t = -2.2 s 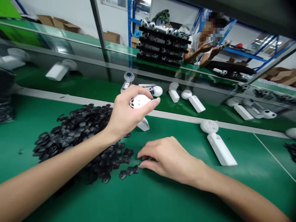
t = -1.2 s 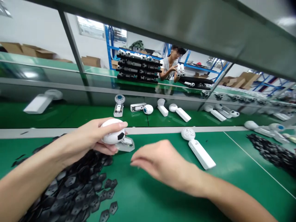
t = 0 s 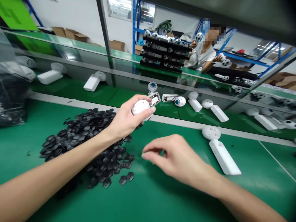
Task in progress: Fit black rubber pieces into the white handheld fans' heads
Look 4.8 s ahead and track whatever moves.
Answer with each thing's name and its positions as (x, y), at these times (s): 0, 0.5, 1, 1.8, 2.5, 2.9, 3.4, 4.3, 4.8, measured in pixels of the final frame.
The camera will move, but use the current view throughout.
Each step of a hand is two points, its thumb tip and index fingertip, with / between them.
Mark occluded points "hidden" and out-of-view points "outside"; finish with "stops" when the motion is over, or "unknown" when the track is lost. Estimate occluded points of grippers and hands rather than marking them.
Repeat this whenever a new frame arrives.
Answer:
white handheld fan: (146, 105) (148, 117) (151, 123) (143, 94) (146, 96) (151, 96) (150, 94) hidden hidden
black rubber pentagon piece: hidden hidden (136, 157) (140, 129) (152, 114) (151, 119) (150, 115) hidden hidden
black rubber pentagon piece: (130, 176) (130, 176) (130, 176) (130, 176) (130, 176) (130, 176) (130, 176) (131, 172) (161, 138)
left hand: (158, 109)/(151, 104) (157, 114)/(154, 115) (152, 113)/(153, 117) (144, 96)/(143, 98) (157, 115)/(152, 108) (160, 120)/(152, 112) (160, 116)/(151, 109) unknown
right hand: (146, 150)/(145, 155) (135, 159)/(137, 165) (147, 157)/(144, 165) (140, 132)/(137, 135) (152, 118)/(149, 116) (154, 123)/(147, 119) (161, 116)/(156, 112) (130, 177)/(135, 176) (157, 146)/(156, 145)

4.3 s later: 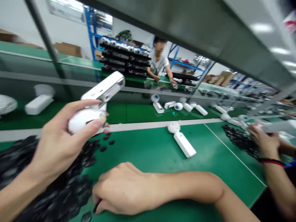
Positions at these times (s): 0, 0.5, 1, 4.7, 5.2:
white handheld fan: hidden hidden hidden (92, 171) (55, 110)
black rubber pentagon piece: (97, 207) (117, 156) (121, 139) hidden hidden
right hand: (95, 215)/(103, 209) (113, 167)/(114, 166) (112, 151)/(122, 136) (118, 163)/(87, 148) (93, 205)/(91, 197)

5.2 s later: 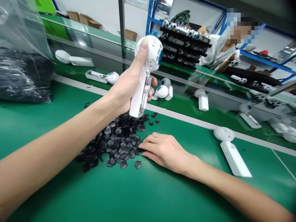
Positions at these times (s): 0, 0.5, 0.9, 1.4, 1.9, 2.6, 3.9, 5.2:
white handheld fan: (145, 74) (157, 89) (168, 111) (173, 115) (176, 119) (170, 114) (165, 112) (162, 110)
white handheld fan: (168, 88) (168, 88) (168, 88) (168, 88) (168, 88) (168, 88) (225, 116) (251, 146)
black rubber pentagon piece: (140, 150) (163, 132) (191, 111) (193, 110) (192, 113) (185, 117) (169, 107) (171, 102)
left hand: (151, 36)/(157, 69) (174, 69)/(163, 75) (185, 101)/(169, 92) (188, 109)/(175, 99) (196, 117)/(183, 110) (187, 110)/(177, 104) (187, 109)/(173, 99) (182, 107)/(172, 98)
right hand: (142, 154)/(140, 149) (147, 139)/(147, 141) (187, 117)/(192, 112) (184, 116)/(187, 116) (195, 114)/(189, 111) (182, 118)/(181, 120) (228, 115)/(232, 119) (151, 170)/(150, 168)

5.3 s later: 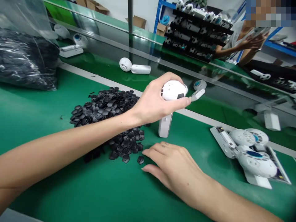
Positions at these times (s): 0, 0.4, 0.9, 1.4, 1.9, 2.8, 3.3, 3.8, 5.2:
white handheld fan: (170, 105) (174, 101) (173, 101) (161, 95) (166, 102) (175, 146) (172, 150) (179, 103) (188, 93)
black rubber pentagon piece: (181, 96) (179, 99) (177, 102) hidden hidden hidden hidden hidden hidden
black rubber pentagon piece: (141, 160) (144, 160) (187, 142) (183, 121) (192, 120) (182, 124) (186, 112) (189, 99) hidden
left hand: (194, 102)/(184, 90) (199, 102)/(189, 90) (197, 85)/(182, 90) (176, 71)/(162, 74) (186, 81)/(168, 79) (189, 110)/(177, 114) (192, 116)/(181, 118) (201, 101)/(194, 90) (182, 81)/(187, 84)
right hand: (144, 167)/(144, 162) (145, 163)/(143, 165) (180, 153)/(172, 142) (180, 123)/(170, 117) (193, 117)/(181, 121) (174, 126)/(180, 129) (173, 131)/(189, 123) (147, 141)/(148, 139) (235, 117)/(219, 115)

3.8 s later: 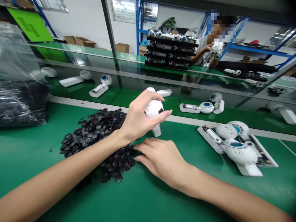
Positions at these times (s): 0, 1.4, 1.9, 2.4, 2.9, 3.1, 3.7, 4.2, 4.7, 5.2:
white handheld fan: (154, 115) (161, 105) (161, 111) (155, 113) (139, 95) (136, 89) (137, 89) (138, 91) (145, 95) (152, 91)
black rubber pentagon piece: (136, 152) hidden (170, 123) (161, 124) (140, 97) hidden hidden hidden hidden hidden
black rubber pentagon piece: hidden hidden hidden hidden (145, 131) (146, 130) (151, 128) (160, 126) (159, 136) (161, 116)
left hand: (171, 110)/(163, 103) (151, 98)/(159, 98) (167, 108)/(166, 106) (174, 129)/(164, 113) (158, 97)/(146, 90) (151, 92)/(144, 84) (141, 84)/(143, 88) (143, 85)/(144, 90) (153, 95)/(153, 99) (153, 103)/(161, 107)
right hand: (137, 156)/(138, 153) (185, 122)/(179, 121) (168, 125)/(170, 127) (173, 129)/(162, 126) (153, 136)/(147, 134) (150, 131)/(147, 128) (147, 130)/(146, 133) (163, 126)/(160, 130) (173, 141)/(157, 149) (160, 115)/(164, 119)

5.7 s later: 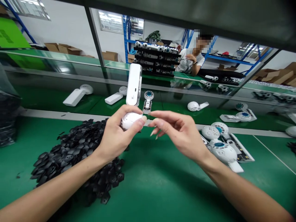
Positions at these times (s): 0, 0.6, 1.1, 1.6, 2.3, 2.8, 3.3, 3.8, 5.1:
white handheld fan: (134, 102) (119, 94) (120, 89) (148, 103) (153, 107) (166, 116) (182, 110) (192, 107) (196, 108)
white handheld fan: (217, 149) (217, 149) (217, 149) (217, 149) (217, 149) (217, 149) (217, 149) (217, 149) (122, 93)
left hand: (147, 118)/(141, 117) (134, 105)/(128, 87) (113, 83)/(122, 93) (133, 124)/(126, 100) (137, 128)/(133, 99) (140, 135)/(141, 107) unknown
right hand: (153, 121)/(147, 120) (143, 132)/(143, 134) (135, 138)/(136, 140) (134, 136)/(141, 133) (138, 134)/(144, 134) (139, 145)/(143, 140) (130, 145)/(136, 131) (168, 104)/(167, 108) (152, 133)/(151, 134)

